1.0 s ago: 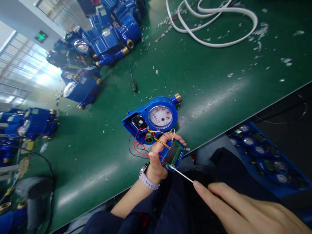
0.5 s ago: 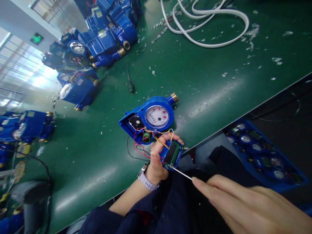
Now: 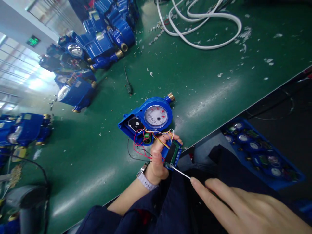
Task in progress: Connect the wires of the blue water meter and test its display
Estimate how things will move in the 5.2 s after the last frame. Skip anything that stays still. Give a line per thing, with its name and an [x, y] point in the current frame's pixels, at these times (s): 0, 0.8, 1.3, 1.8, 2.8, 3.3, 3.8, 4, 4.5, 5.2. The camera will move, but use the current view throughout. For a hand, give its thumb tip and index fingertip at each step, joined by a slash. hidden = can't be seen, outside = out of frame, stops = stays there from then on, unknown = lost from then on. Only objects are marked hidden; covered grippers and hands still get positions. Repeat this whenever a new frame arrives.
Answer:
green-handled screwdriver: [189, 177] [186, 176] [184, 177] [178, 166] [174, 181] [183, 170] [181, 169] [175, 165] [175, 164] [180, 164]
left hand: [154, 152]/[176, 138] [153, 148]/[176, 137] [151, 149]/[174, 137] [153, 151]/[174, 138] [152, 146]/[174, 136] [151, 148]/[173, 136] [151, 150]/[174, 136] [152, 150]/[173, 137] [151, 148]/[173, 136] [150, 147]/[175, 138]
right hand: [227, 200]/[193, 180] [219, 194]/[188, 181] [192, 179]/[178, 177] [198, 173]/[184, 173] [189, 184]/[181, 192] [194, 172]/[181, 175] [198, 175]/[182, 176] [194, 171]/[181, 174] [193, 168]/[184, 173] [186, 165]/[179, 166]

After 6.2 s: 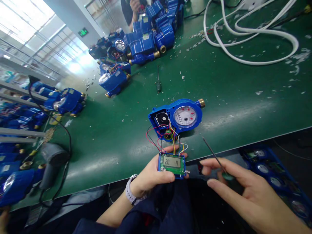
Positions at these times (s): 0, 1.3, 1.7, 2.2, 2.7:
LCD circuit board in blue casing: [172, 165] [172, 156] stops
green-handled screwdriver: [222, 168] [179, 126] [178, 128] [181, 124] [184, 127]
left hand: [175, 179]/[179, 147] [169, 152]/[183, 156] [167, 149]/[181, 148] [173, 162]/[183, 144] [170, 156]/[181, 145]
right hand: [206, 176]/[199, 167] [172, 138]/[174, 142] [174, 138]/[170, 141] [173, 137]/[172, 136] [178, 135]/[177, 138]

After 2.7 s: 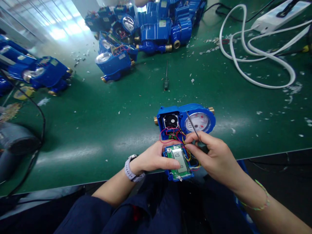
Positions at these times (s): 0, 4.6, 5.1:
left hand: [183, 166]/[187, 152] [180, 175]/[181, 165] [179, 175]/[180, 163]

